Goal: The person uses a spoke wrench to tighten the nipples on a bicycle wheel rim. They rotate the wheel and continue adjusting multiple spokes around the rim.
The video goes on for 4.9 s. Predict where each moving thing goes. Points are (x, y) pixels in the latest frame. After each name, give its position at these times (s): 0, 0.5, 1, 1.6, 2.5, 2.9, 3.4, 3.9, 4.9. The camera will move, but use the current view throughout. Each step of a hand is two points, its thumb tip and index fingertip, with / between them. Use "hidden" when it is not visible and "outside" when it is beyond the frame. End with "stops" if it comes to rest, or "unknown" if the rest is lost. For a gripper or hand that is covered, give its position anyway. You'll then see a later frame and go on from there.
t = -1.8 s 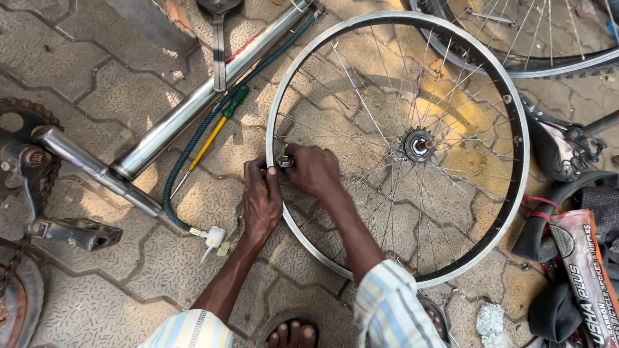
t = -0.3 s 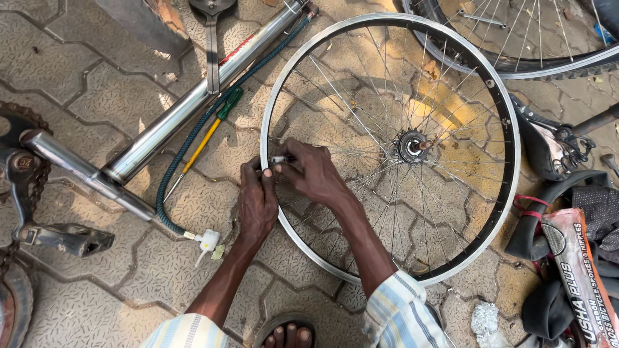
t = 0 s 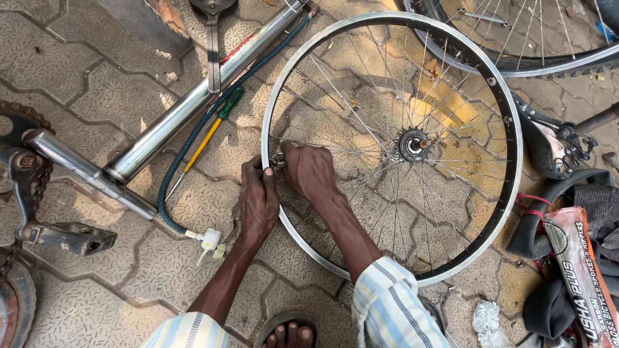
right hand: (290, 161)/(293, 159) (283, 170)/(285, 158) (280, 168)/(283, 156) (290, 156)/(289, 155) (286, 158)/(288, 151) (287, 158)/(289, 151) (287, 158)/(287, 153) (283, 172)/(282, 161) (288, 165)/(282, 150)

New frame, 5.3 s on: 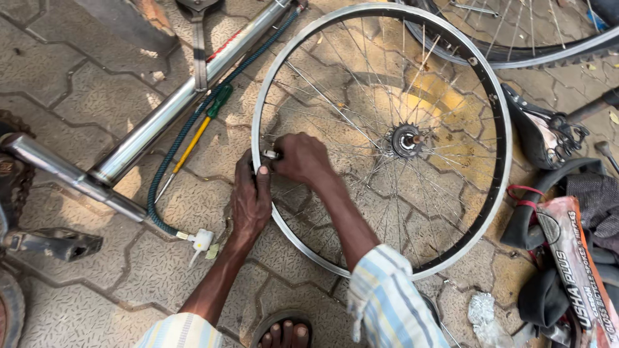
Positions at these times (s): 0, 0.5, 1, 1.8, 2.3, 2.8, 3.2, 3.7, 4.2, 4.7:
right hand: (275, 162)/(280, 160) (280, 164)/(278, 158) (276, 158)/(275, 149) (274, 167)/(274, 155) (269, 166)/(274, 154) (274, 161)/(275, 155) (272, 175)/(277, 152) (274, 165)/(279, 160) (279, 165)/(280, 160) (274, 165)/(278, 155)

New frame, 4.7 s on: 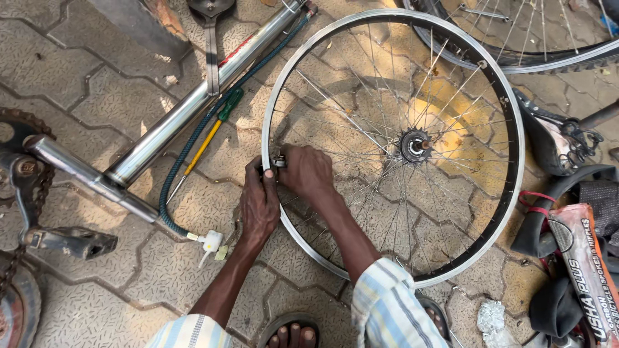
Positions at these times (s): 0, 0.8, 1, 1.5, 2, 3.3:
round metal spoke wrench: (279, 161) (282, 160) (283, 160) (290, 181) (299, 160) (281, 145)
left hand: (266, 169)/(265, 157) (268, 170)/(268, 159) (268, 169)/(268, 159) (265, 167)/(259, 144) (272, 171)/(263, 147) (282, 173)/(262, 147)
right hand: (282, 168)/(286, 158) (280, 171)/(284, 156) (283, 170)/(289, 163) (290, 195)/(297, 188) (293, 175)/(299, 157) (282, 157)/(287, 143)

